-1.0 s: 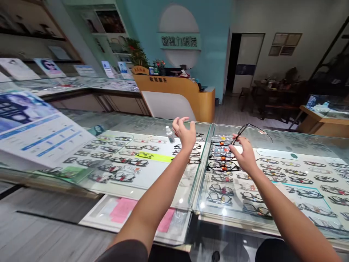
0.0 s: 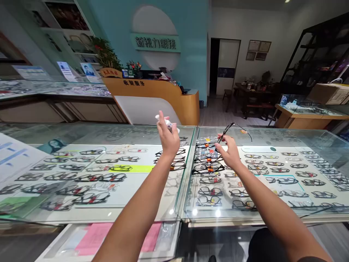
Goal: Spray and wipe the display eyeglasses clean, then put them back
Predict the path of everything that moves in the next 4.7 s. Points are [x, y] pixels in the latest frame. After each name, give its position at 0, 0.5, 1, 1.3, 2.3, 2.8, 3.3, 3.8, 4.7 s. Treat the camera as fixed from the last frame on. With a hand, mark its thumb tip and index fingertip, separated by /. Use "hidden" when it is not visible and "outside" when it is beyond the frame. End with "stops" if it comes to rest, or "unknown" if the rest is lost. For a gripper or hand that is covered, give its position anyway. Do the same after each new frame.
small white spray bottle: [167, 124] [204, 142] [199, 143] [201, 144] [167, 128] [151, 136] [149, 139] [150, 142] [150, 142]
black round eyeglasses with orange tag: [227, 132] [222, 133] [212, 139] [211, 142] [223, 134] [226, 134] [226, 133] [239, 126] [242, 125]
beige cleaning cloth: [225, 188] [225, 188] [225, 188] [225, 188] [225, 188] [225, 188] [225, 188] [225, 188] [247, 199]
left hand: [176, 124]/[160, 111] [208, 137]/[210, 140] [200, 130]/[203, 145] [205, 134]/[203, 144] [173, 126]/[170, 127] [159, 135]/[156, 134] [157, 139]/[153, 136] [177, 130]/[166, 118] [246, 188]/[241, 191]
right hand: [215, 143]/[216, 136] [214, 145]/[212, 140] [211, 148]/[207, 151] [209, 151]/[205, 154] [221, 138]/[214, 138] [222, 137]/[217, 137] [222, 136]/[218, 137] [237, 126]/[232, 126] [240, 125]/[235, 125]

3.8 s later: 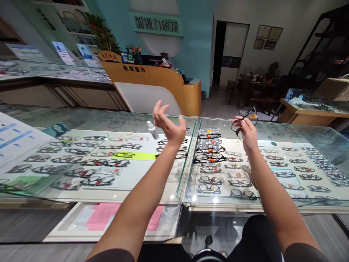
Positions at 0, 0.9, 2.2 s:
black round eyeglasses with orange tag: [243, 119] [246, 118] [224, 127]
beige cleaning cloth: [246, 174] [246, 189] hidden
left hand: [179, 119]/[169, 107] [245, 179]/[240, 182] unknown
right hand: [241, 119]/[236, 118] [244, 117]/[239, 117] [222, 130]/[215, 130]

